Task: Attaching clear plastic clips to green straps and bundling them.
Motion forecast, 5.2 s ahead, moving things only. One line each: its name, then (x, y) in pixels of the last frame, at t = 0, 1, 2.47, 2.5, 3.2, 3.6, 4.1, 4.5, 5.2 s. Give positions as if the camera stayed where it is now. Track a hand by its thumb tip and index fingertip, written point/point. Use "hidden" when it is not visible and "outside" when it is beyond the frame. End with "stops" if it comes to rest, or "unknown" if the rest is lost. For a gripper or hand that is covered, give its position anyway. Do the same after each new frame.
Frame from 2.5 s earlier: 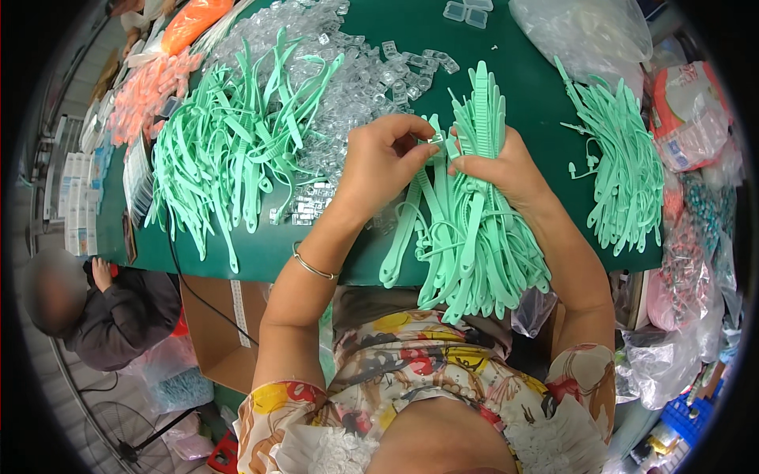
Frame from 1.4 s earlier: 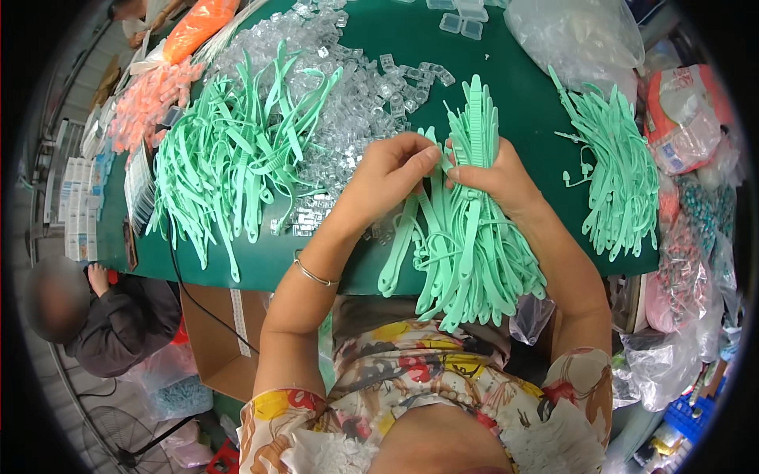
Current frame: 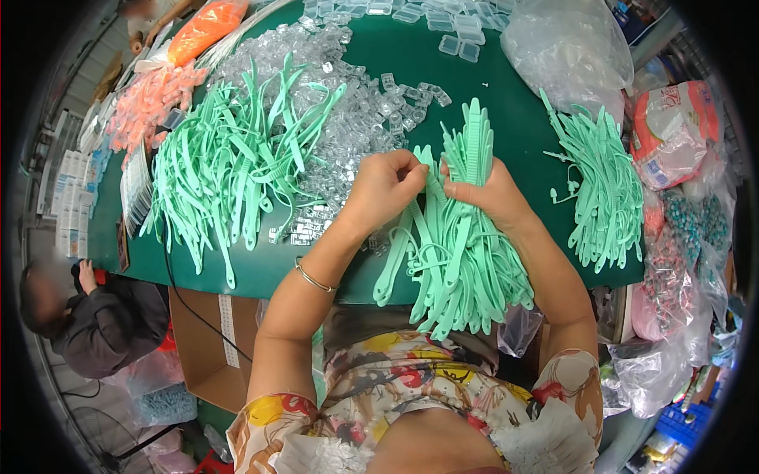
clear plastic clip: hidden hidden (438, 175) (438, 174) (435, 176) (434, 180) (425, 165) (422, 159) hidden
left hand: (424, 169)/(416, 178) (387, 187)/(389, 178) (431, 182)/(435, 167) (430, 182)/(435, 167) (429, 180)/(433, 172) (432, 181)/(426, 190) (426, 164)/(423, 178) (422, 161)/(415, 170) (387, 216)/(388, 205)

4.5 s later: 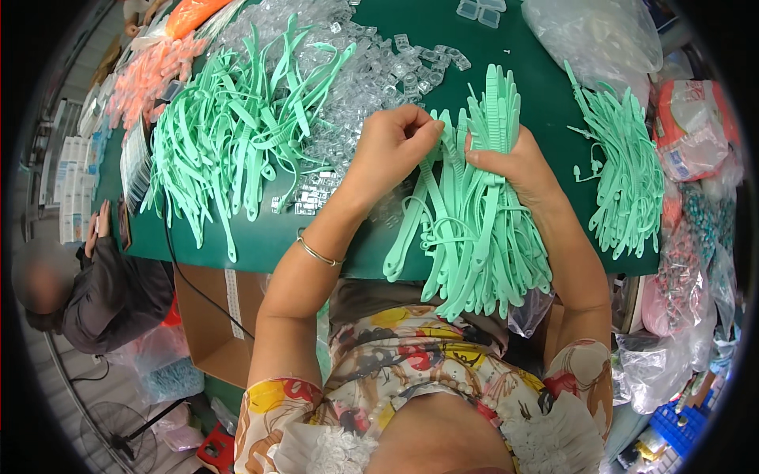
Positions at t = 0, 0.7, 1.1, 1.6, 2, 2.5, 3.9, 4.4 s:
single green strap: (410, 222) (410, 222) (410, 222) (410, 222) (410, 222) (410, 222) (399, 261) hidden
left hand: (440, 126)/(431, 135) (399, 184)/(401, 173) (443, 157)/(442, 156) (448, 145)/(446, 150) (456, 150)/(450, 157) (450, 155)/(439, 167) (444, 193)/(425, 180) (455, 209)/(448, 180)
right hand: (470, 155)/(469, 135) (471, 161)/(464, 129) (462, 170)/(463, 128) (458, 177)/(457, 131) (459, 176)/(456, 132) (466, 176)/(464, 139) (479, 156)/(477, 144) (483, 160)/(483, 151)

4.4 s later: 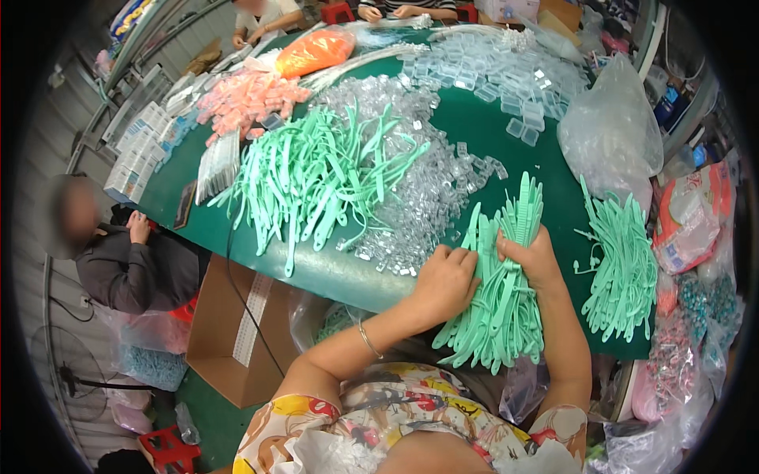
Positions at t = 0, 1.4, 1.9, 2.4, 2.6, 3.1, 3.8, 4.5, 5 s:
clear plastic clip: hidden hidden (459, 234) (471, 218) (472, 220) (466, 228) (477, 223) (487, 225) (482, 221)
left hand: (475, 279)/(474, 256) (473, 300)/(481, 285) (455, 239)/(454, 229) (466, 218)/(467, 219) (469, 219)/(469, 224) (467, 224)/(462, 235) (476, 222)/(471, 237) (485, 225)/(482, 224) (480, 223)/(479, 228)
right hand: (501, 241)/(503, 235) (486, 234)/(490, 230) (488, 235)/(490, 230) (488, 237)/(490, 228) (487, 237)/(486, 225) (489, 232)/(493, 225) (483, 242)/(486, 224) (487, 239)/(491, 218) (486, 239)/(489, 217)

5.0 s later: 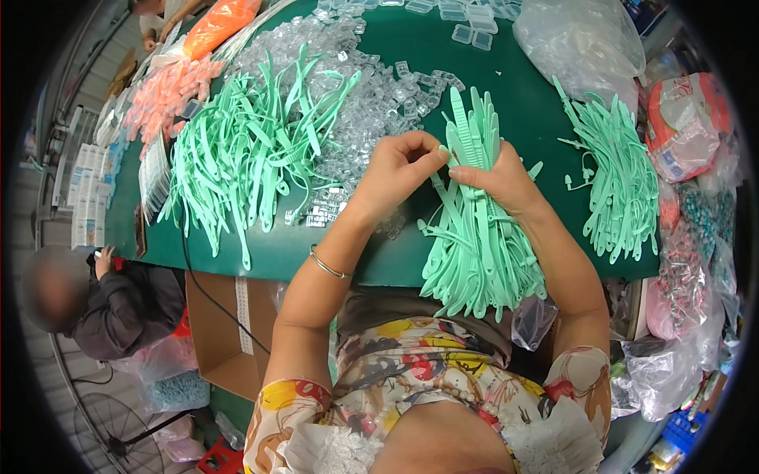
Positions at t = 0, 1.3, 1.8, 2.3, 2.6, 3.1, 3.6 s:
clear plastic clip: hidden hidden (428, 155) (438, 158) (442, 166) (444, 171) (437, 154)
left hand: (443, 156)/(443, 160) (390, 188)/(391, 177) (424, 158)/(423, 158) (433, 154)/(433, 159) (442, 169)/(440, 165) (445, 171)/(439, 179) (434, 152)/(431, 169)

